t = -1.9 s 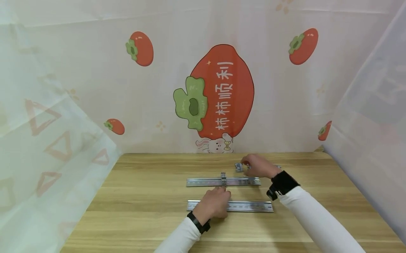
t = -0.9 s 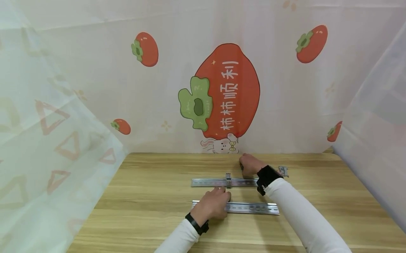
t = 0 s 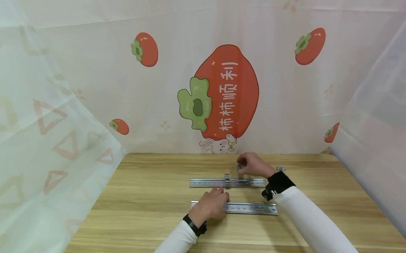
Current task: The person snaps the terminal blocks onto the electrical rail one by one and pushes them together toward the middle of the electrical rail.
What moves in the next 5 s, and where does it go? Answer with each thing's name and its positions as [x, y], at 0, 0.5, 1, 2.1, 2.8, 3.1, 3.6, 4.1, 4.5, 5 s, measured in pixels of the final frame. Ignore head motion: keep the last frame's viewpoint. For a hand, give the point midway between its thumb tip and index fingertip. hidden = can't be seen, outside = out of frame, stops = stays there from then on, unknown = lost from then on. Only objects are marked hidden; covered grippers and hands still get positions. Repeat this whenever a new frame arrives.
gray terminal block: [240, 167] [243, 170] [242, 171] [241, 174] [240, 179] [241, 180] [237, 193] [230, 194] [228, 195] [228, 198]
slotted metal rail: [233, 208] [233, 208] [233, 208] [233, 208] [234, 207] [231, 205] [229, 203] stops
left hand: [223, 210] [223, 210] [223, 210] [223, 210] [221, 210] [219, 208] [216, 205] stops
right hand: [235, 168] [239, 168] [237, 170] [236, 173] [239, 180] [238, 181] [234, 194] [226, 196] [224, 198] [223, 200]

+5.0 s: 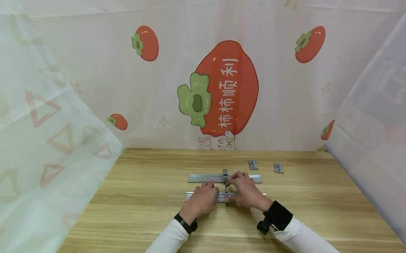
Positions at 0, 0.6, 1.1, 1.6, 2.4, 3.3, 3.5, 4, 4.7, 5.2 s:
right hand: [222, 195] [223, 196] [223, 197] [223, 198] [230, 187] [249, 165] [248, 166] [248, 166] [250, 168] [251, 166]

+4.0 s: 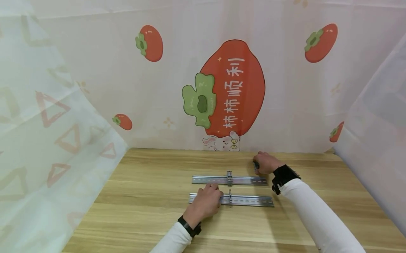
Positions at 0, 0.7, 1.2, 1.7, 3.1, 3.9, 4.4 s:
gray terminal block: [256, 166] [259, 166] [261, 164] [254, 170] [247, 177] [236, 194] [239, 195]
right hand: [253, 168] [255, 170] [256, 168] [249, 171] [244, 177] [234, 195] [236, 194]

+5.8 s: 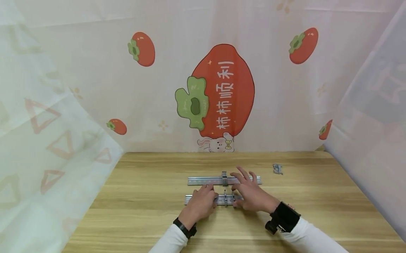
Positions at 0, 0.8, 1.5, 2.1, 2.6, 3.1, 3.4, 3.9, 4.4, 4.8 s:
gray terminal block: [278, 169] hidden hidden [274, 169] [274, 172] [274, 173] [274, 170] [271, 166] [268, 166] [266, 167]
right hand: [230, 200] [258, 168] [265, 171] [267, 173] [272, 177] [274, 178] [269, 174] [266, 168] [263, 168] [262, 168]

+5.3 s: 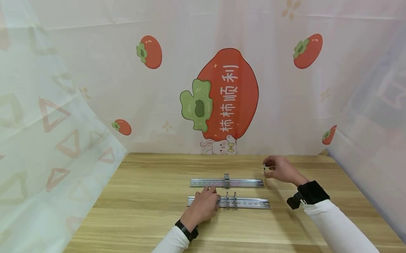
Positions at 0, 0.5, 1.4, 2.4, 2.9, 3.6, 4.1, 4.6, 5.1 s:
gray terminal block: [265, 170] [262, 173] [248, 192] [245, 199] stops
right hand: [261, 170] [259, 172] [247, 194] [244, 202] [243, 201] [242, 202] [249, 203] [246, 205] [246, 205]

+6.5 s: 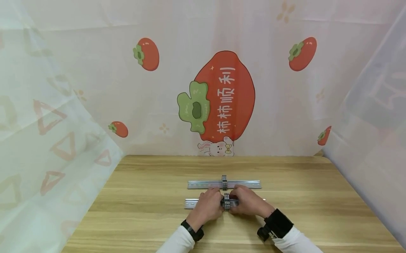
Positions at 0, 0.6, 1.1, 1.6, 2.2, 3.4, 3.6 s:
left hand: [218, 209] [220, 207] [210, 187] [215, 185] [218, 183] [219, 181] [219, 180]
right hand: [227, 207] [227, 205] [236, 186] [230, 184] [224, 183] stops

